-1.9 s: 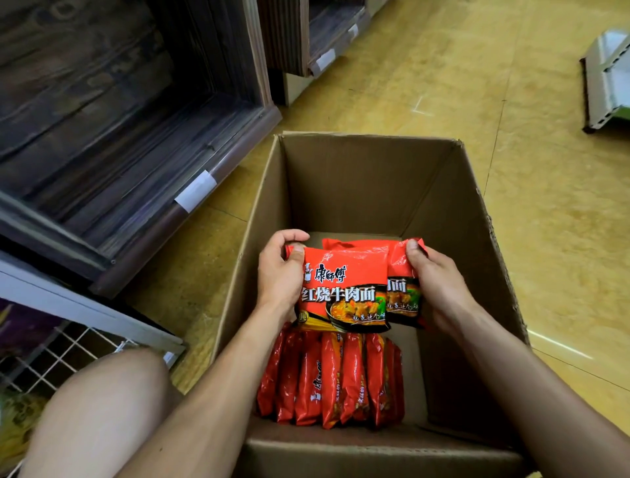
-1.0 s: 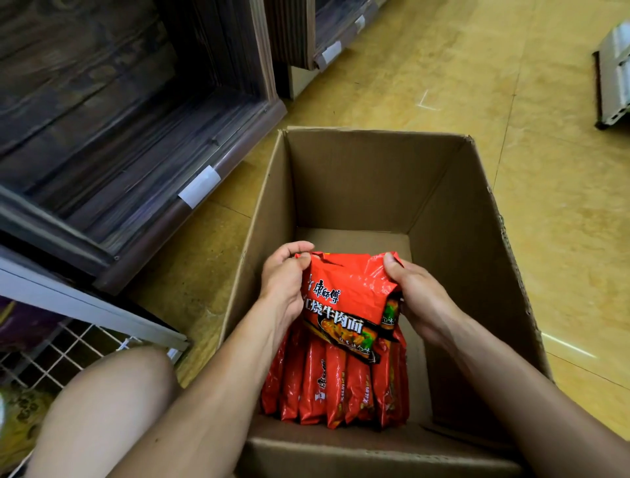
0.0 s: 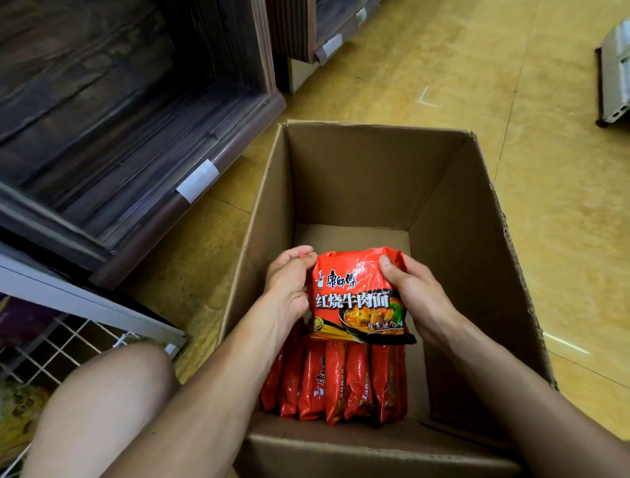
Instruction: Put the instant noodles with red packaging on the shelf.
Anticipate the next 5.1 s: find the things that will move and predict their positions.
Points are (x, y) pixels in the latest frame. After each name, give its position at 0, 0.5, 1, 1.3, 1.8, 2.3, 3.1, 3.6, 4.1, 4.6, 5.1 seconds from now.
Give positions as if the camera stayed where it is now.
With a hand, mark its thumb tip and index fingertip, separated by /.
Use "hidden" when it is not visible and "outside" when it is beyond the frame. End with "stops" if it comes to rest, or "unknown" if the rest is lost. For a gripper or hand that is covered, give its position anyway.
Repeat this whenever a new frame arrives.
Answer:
red instant noodle packet: (358, 296) (379, 274) (381, 270) (374, 264) (381, 268) (371, 285) hidden hidden hidden hidden hidden
left hand: (314, 258)/(314, 250) (366, 234)/(335, 210) (367, 253)/(355, 237) (360, 251)/(347, 240) (367, 242)/(357, 235) (354, 259)/(342, 253) unknown
right hand: (377, 260)/(371, 262) (414, 236)/(400, 243) (409, 230)/(427, 219) (403, 235)/(404, 228) (405, 241)/(411, 241) (411, 258)/(410, 253) unknown

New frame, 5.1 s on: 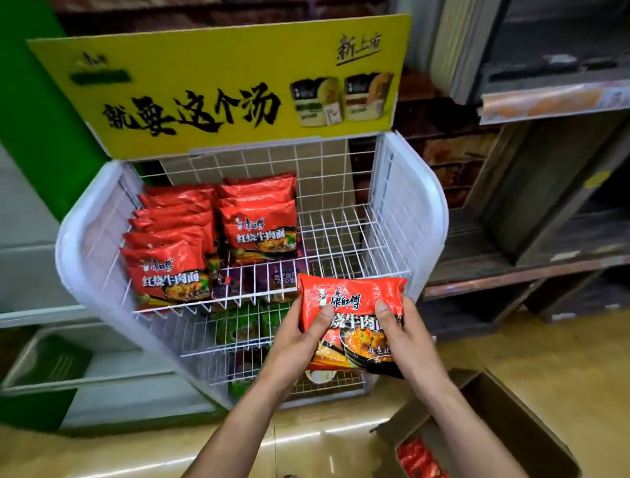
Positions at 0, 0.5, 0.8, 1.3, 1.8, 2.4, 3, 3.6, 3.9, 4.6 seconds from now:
red instant noodle packet: (352, 323) (280, 293) (262, 284) (261, 266) (263, 243) (261, 247) (260, 264) (261, 265) (260, 264) (257, 262)
red instant noodle packet: hidden hidden hidden hidden hidden (257, 213) (255, 227) stops
left hand: (334, 309)/(327, 294) (254, 276)/(255, 264) (233, 266)/(236, 256) (236, 250)/(235, 240) (241, 228)/(231, 220) (243, 233)/(224, 220) (243, 258)/(230, 240) (239, 265)/(223, 247) (241, 267)/(220, 248) (247, 284)/(244, 274)
right hand: (378, 300)/(380, 288) (296, 268)/(307, 257) (275, 257)/(292, 246) (276, 240)/(282, 232) (274, 220)/(284, 211) (274, 239)/(277, 218) (274, 255)/(282, 230) (277, 272)/(287, 247) (281, 267)/(291, 238) (290, 285)/(294, 258)

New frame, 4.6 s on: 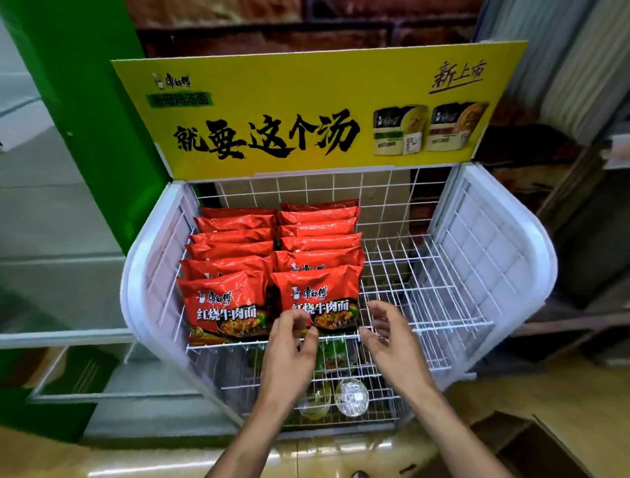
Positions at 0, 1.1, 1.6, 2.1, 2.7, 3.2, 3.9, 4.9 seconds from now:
left hand: (315, 329)/(313, 317) outside/(509, 451) outside outside outside outside outside outside
right hand: (362, 332)/(366, 302) outside outside outside outside outside outside outside

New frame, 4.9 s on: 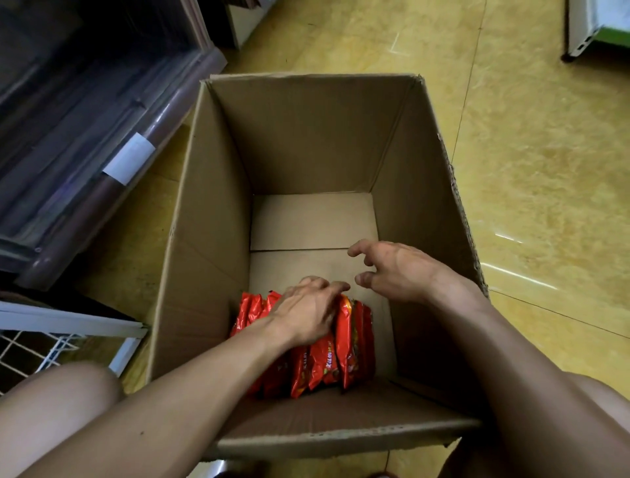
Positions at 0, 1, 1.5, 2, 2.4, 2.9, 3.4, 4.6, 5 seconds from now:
red instant noodle packet: (324, 353) (337, 289) (286, 255) (293, 246) (313, 224) (348, 222) (366, 223) (367, 231) (361, 227)
red instant noodle packet: (346, 342) (346, 342) (346, 342) (346, 342) (346, 342) (346, 342) (346, 342) (337, 282) (318, 277)
left hand: (333, 310)/(346, 279) (327, 240)/(321, 243) (276, 195)/(272, 201) (261, 190)/(266, 206) (283, 187)/(296, 198) (291, 240)/(306, 239) (308, 305)/(330, 281) (320, 267)/(327, 264) (313, 237)/(317, 243)
right hand: (354, 273)/(346, 245) (339, 275)/(351, 243) (327, 276)/(332, 254) (330, 223)/(329, 217) (366, 192)/(355, 197) (387, 188)/(373, 200) (397, 190)/(382, 203) (390, 194)/(378, 201) (390, 190)/(378, 202)

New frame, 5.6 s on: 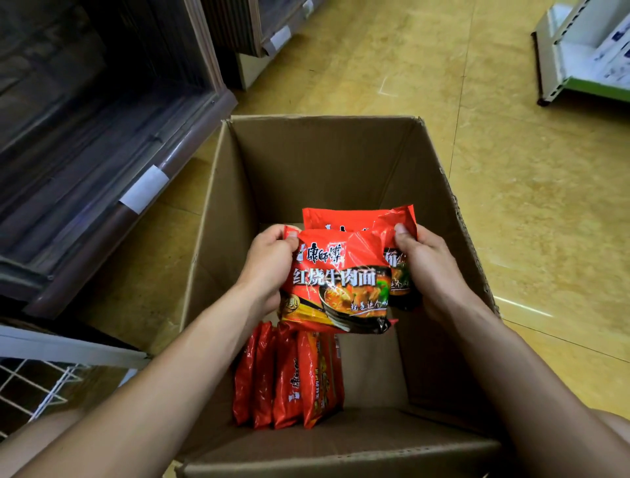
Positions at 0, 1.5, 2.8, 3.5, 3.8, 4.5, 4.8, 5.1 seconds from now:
red instant noodle packet: (369, 241) (346, 267) (362, 252) (337, 265) (334, 264) (343, 267) (335, 270) (333, 270)
red instant noodle packet: (337, 280) (348, 259) (365, 249) (338, 262) (335, 258) (345, 262) (336, 265) (333, 265)
left hand: (296, 237)/(308, 238) (322, 224)/(322, 223) (310, 295)/(321, 287) (319, 239)/(316, 218) (314, 237)/(310, 223) (322, 237)/(318, 222) (306, 226)/(309, 225) (290, 220)/(305, 223)
right hand: (394, 223)/(375, 233) (384, 219)/(369, 235) (411, 207)/(394, 214) (384, 219)/(365, 222) (377, 216)/(394, 178) (394, 215)/(373, 224) (386, 213)/(363, 223) (376, 218)/(360, 224)

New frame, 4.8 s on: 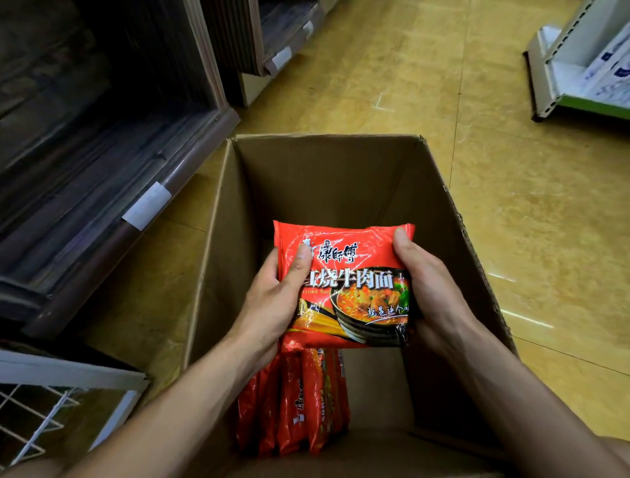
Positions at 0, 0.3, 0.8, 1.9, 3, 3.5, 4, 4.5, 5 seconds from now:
red instant noodle packet: (342, 289) (340, 289) (334, 284) outside hidden hidden hidden hidden hidden
red instant noodle packet: (344, 285) (341, 285) (334, 280) (310, 472) hidden hidden hidden hidden hidden
left hand: (313, 245)/(315, 243) (296, 238)/(311, 241) (278, 232)/(302, 238) (204, 375)/(250, 380) unknown
right hand: (393, 231)/(369, 241) (382, 236)/(366, 241) (376, 237)/(360, 240) (386, 378)/(359, 374) unknown

